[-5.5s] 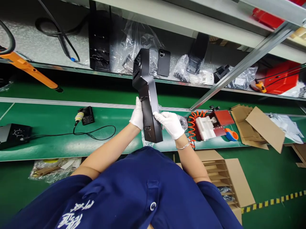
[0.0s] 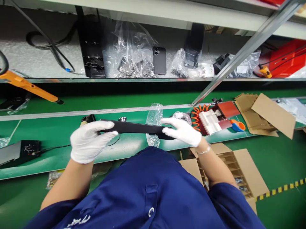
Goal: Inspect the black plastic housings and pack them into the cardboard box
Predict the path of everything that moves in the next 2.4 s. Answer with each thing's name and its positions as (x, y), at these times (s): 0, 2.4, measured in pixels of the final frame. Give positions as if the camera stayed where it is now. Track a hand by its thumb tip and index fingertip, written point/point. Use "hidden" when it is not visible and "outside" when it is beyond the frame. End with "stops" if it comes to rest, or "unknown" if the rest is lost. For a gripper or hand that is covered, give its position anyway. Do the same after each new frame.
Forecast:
left hand: (116, 128)/(110, 126) (68, 115)/(79, 103)
right hand: (167, 128)/(164, 125) (173, 137)/(171, 128)

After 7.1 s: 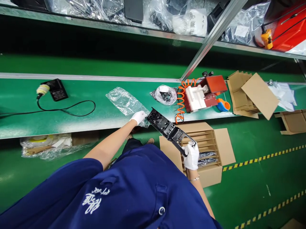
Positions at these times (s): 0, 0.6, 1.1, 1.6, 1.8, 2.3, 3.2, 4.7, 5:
black plastic housing: (171, 131) (167, 131) (166, 132) (166, 130) (166, 130) (173, 128) (165, 128) (160, 128) (159, 128)
clear plastic bag: (126, 104) (125, 104) (124, 101) (124, 101) (124, 101) (126, 103) (124, 101) (121, 100) (121, 99)
left hand: (147, 114)/(145, 116) (149, 112)/(147, 115) (144, 107)/(143, 111) unknown
right hand: (187, 145)/(190, 144) (184, 140)/(185, 141) (184, 141)/(186, 143) (183, 144)/(185, 142) (183, 143)/(184, 141) (189, 139)/(191, 141) (179, 135)/(180, 136) (175, 136)/(177, 138) (175, 136)/(177, 138)

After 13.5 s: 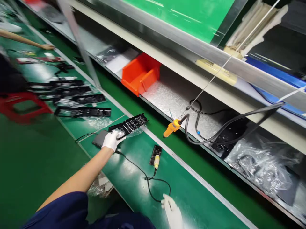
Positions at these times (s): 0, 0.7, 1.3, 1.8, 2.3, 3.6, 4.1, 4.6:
black plastic housing: (129, 126) outside outside outside outside outside outside outside
clear plastic bag: (135, 132) outside outside outside hidden outside hidden hidden
left hand: (119, 134)/(118, 133) outside outside (226, 220)/(223, 218) unknown
right hand: (164, 201)/(162, 197) outside outside outside outside unknown

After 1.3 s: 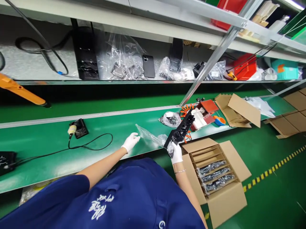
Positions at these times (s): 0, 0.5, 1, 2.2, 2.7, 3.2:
black plastic housing: (180, 132) (167, 130) (166, 127) (171, 120) (167, 124) (166, 118)
clear plastic bag: (151, 138) (148, 122) hidden (149, 125) hidden hidden
left hand: (144, 136)/(141, 134) (144, 113)/(145, 114) unknown
right hand: (171, 142)/(171, 140) (162, 142)/(164, 145) (175, 138)/(174, 135) (209, 124)/(201, 123) (211, 123)/(201, 121) (214, 120)/(202, 120)

